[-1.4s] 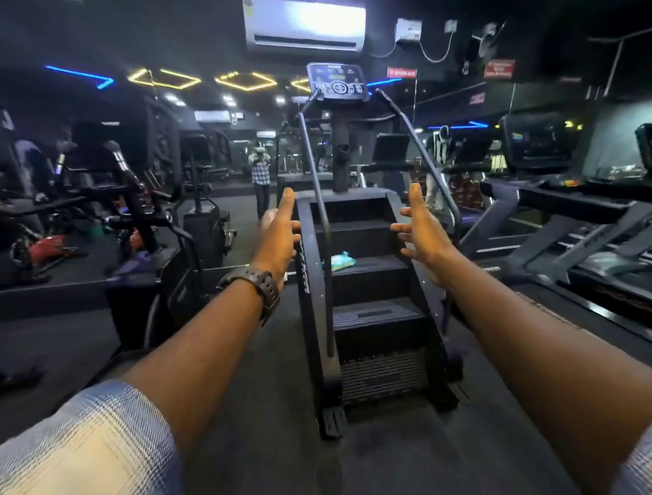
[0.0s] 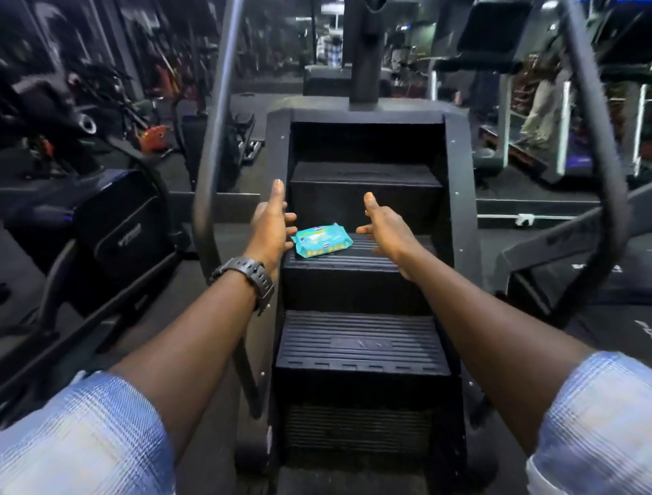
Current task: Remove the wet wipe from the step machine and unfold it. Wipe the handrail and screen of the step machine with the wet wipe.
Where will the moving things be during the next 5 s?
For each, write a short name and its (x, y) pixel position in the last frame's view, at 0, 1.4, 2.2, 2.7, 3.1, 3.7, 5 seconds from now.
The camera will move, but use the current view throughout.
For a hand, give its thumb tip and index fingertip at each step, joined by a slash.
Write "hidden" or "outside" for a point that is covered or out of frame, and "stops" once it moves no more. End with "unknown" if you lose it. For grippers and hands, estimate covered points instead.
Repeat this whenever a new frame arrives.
white wet wipe: hidden (314, 215) (310, 104) outside outside outside outside
left hand: (278, 182)/(291, 203) (294, 177)/(301, 191) (257, 58)/(274, 81) outside outside outside outside
right hand: (365, 192)/(360, 215) (317, 216)/(317, 219) (305, 78)/(308, 90) outside outside outside outside

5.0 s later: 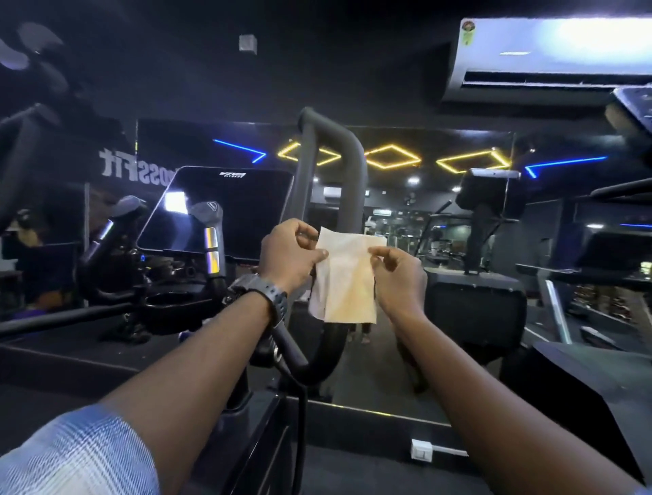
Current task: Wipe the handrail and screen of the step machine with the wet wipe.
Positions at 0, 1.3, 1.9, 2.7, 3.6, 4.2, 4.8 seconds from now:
white wet wipe: (345, 276) (343, 230) (348, 218) (332, 247) (335, 192) (331, 202) (336, 147)
left hand: (328, 253)/(316, 239) (305, 264)/(308, 235) (326, 230)/(327, 226) (310, 262)/(313, 242) (319, 257)/(311, 228) (311, 236)/(312, 211) (310, 228)/(310, 199)
right hand: (376, 255)/(369, 249) (339, 238)/(365, 217) (345, 217)/(367, 199) (340, 244)/(331, 230) (350, 192)/(336, 180) (342, 199)/(328, 186) (354, 149)/(342, 137)

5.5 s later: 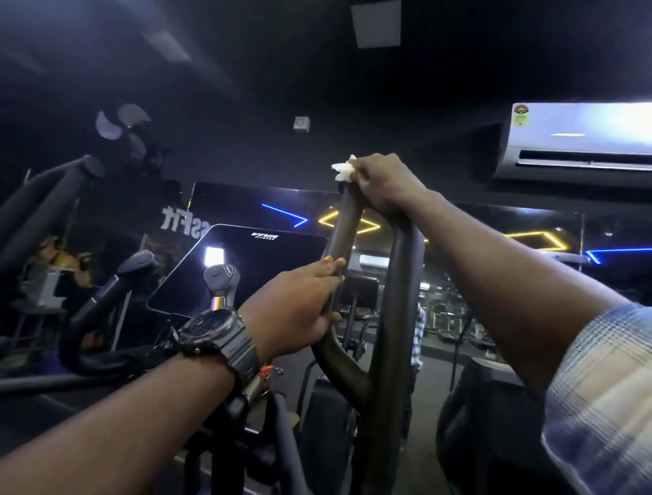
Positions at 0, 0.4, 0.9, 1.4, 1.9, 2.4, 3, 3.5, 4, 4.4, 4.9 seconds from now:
white wet wipe: (345, 169) (386, 173) (389, 175) (392, 178) hidden hidden (318, 242) (318, 257) (349, 272) (314, 266) (322, 308)
left hand: (340, 311)/(348, 268) (341, 312)/(345, 267) (340, 311)/(346, 267) (341, 311)/(343, 262) (334, 312)/(332, 289) (328, 319)/(321, 291) (293, 287)/(309, 316) (279, 257)/(317, 301) (272, 243)/(314, 298) (282, 227)/(322, 287) (323, 237)/(331, 285)
right hand: (361, 175)/(351, 172) (376, 178)/(365, 197) (410, 201)/(376, 217) (389, 184)/(383, 188) (316, 246)/(332, 253) (309, 229)/(328, 230) (297, 275)/(320, 240) (339, 214)/(316, 249) (302, 262)/(343, 258) (289, 323)/(305, 268) (288, 379)/(302, 328)

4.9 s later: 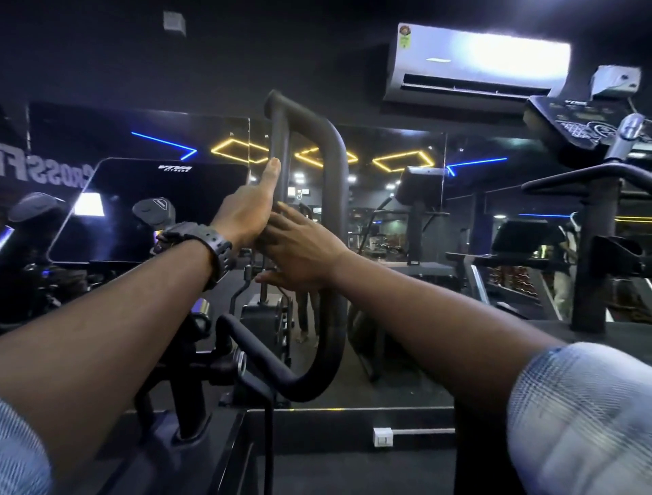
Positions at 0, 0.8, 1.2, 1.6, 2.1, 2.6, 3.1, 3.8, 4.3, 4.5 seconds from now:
white wet wipe: (276, 221) (304, 281) (316, 273) (326, 254) (316, 331) (360, 316) (356, 212) (342, 125) (358, 292) (363, 314)
left hand: (277, 157)/(280, 202) (286, 183)/(283, 231) (304, 230)/(293, 266) (310, 245)/(305, 268) (338, 243)/(304, 272) (345, 247)/(317, 279) (343, 228)/(314, 261) (344, 204)/(332, 221) (341, 234)/(333, 233) (341, 257)/(320, 240)
right hand: (258, 280)/(257, 243) (323, 326)/(306, 264) (311, 328)/(319, 261) (311, 287)/(331, 238) (365, 284)/(304, 306) (385, 268)/(318, 278) (343, 229)/(354, 200) (371, 101)/(321, 116) (368, 338)/(345, 282) (374, 352)/(351, 299)

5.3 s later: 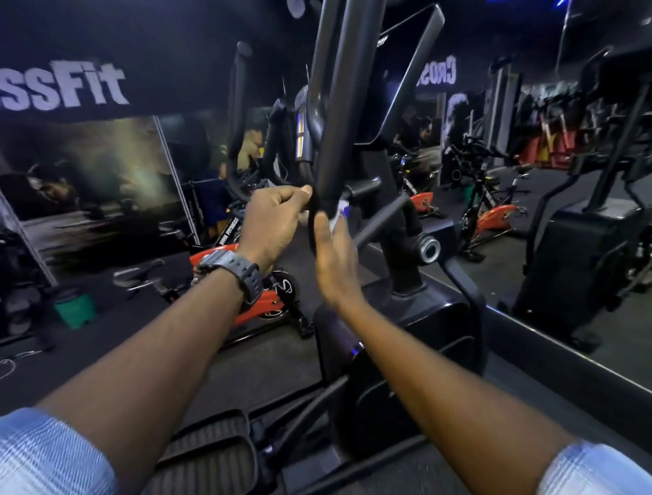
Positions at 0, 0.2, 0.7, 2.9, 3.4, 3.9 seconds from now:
white wet wipe: (337, 217) (332, 237) (335, 262) (368, 218) (393, 199) (407, 194)
left hand: (312, 183)/(311, 212) (309, 172)/(307, 206) (303, 211)/(327, 225) (337, 197)/(360, 239) unknown
right hand: (320, 210)/(318, 212) (320, 228)/(312, 234) (318, 289)/(326, 236) (376, 248)/(364, 217) (389, 217)/(394, 194) (398, 203)/(403, 191)

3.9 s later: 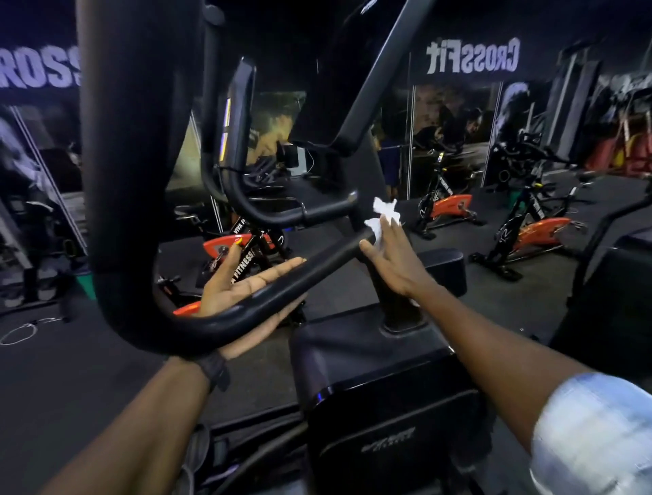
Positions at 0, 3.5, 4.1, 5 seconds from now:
white wet wipe: (382, 220) (85, 276) (217, 94) (238, 166)
left hand: (245, 245)/(299, 268) (141, 236)/(174, 276) (197, 136)/(211, 139) (207, 110)/(233, 118)
right hand: (361, 236)/(384, 214) (64, 309)/(105, 274) (224, 146)/(222, 104) (218, 146)/(251, 151)

